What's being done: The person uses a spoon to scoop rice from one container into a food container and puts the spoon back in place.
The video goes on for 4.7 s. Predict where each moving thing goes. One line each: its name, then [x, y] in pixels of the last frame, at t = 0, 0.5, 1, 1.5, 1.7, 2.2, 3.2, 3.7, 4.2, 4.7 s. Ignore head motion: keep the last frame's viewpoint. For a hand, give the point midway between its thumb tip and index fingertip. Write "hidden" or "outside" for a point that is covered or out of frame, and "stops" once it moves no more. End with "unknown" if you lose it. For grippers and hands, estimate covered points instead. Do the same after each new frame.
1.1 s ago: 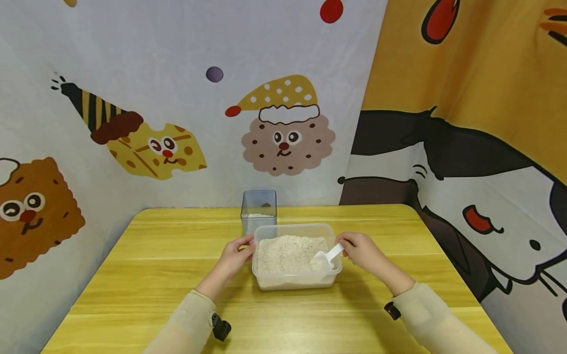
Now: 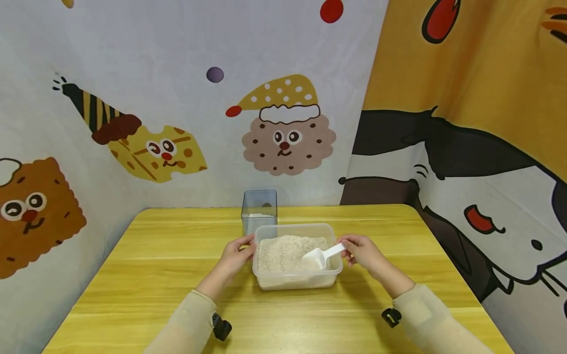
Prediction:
white plastic scoop: [322, 256] [323, 251] [320, 247] [319, 240] [318, 237] [313, 226] [303, 204] [296, 192] [290, 195] [281, 196]
right hand: [341, 243] [345, 240] [346, 239] [347, 234] [346, 232] [341, 222] [332, 201] [323, 191] [315, 190] [303, 186]

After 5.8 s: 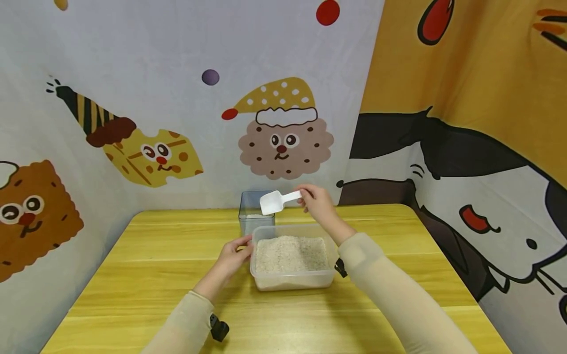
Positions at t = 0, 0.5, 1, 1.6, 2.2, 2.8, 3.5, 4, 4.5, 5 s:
white plastic scoop: [279, 201] [281, 200] [291, 206] [305, 221] [310, 233] [305, 241] [304, 254] [302, 258] [301, 258] [299, 247]
right hand: [298, 190] [307, 195] [318, 200] [332, 214] [335, 227] [324, 240] [318, 246] [317, 247] [317, 247] [324, 239]

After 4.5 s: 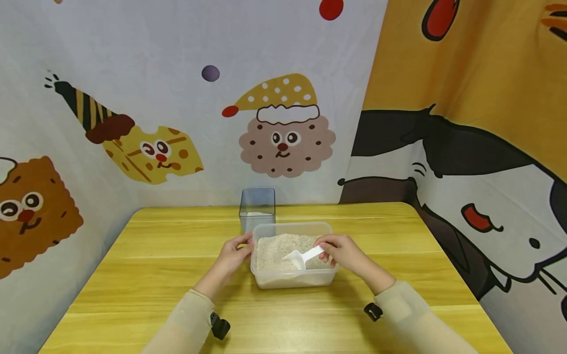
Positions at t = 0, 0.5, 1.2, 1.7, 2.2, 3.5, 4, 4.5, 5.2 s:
white plastic scoop: [302, 258] [301, 247] [304, 240] [304, 234] [301, 223] [287, 198] [283, 197] [278, 197] [283, 193]
right hand: [319, 246] [326, 238] [331, 234] [333, 230] [329, 219] [311, 190] [303, 185] [288, 191] [305, 185]

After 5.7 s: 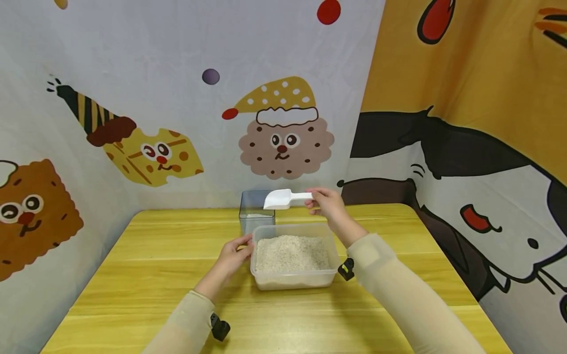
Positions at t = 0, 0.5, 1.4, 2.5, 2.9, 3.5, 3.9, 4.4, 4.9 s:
white plastic scoop: [286, 199] [295, 205] [310, 226] [317, 246] [317, 253] [322, 258] [320, 261] [319, 262] [315, 256]
right hand: [311, 191] [322, 201] [337, 222] [334, 238] [331, 247] [336, 249] stops

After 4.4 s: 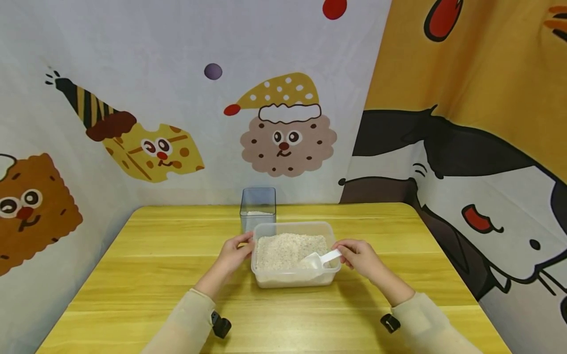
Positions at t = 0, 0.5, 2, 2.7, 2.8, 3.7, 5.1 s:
white plastic scoop: [320, 261] [316, 255] [316, 226] [304, 206] [301, 204] [288, 197] [276, 195]
right hand: [338, 250] [341, 248] [344, 223] [332, 203] [329, 201] [313, 191] [286, 190]

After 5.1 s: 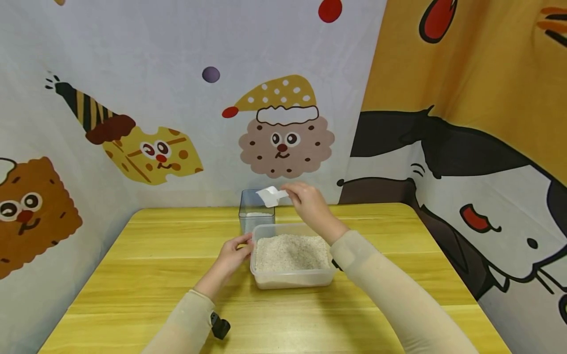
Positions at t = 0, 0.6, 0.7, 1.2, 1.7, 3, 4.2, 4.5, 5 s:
white plastic scoop: [275, 196] [284, 197] [286, 198] [292, 201] [304, 212] [301, 240] [285, 249] [284, 252] [282, 257]
right hand: [285, 191] [309, 192] [311, 192] [319, 198] [332, 210] [321, 233] [303, 239] [301, 243] [300, 246]

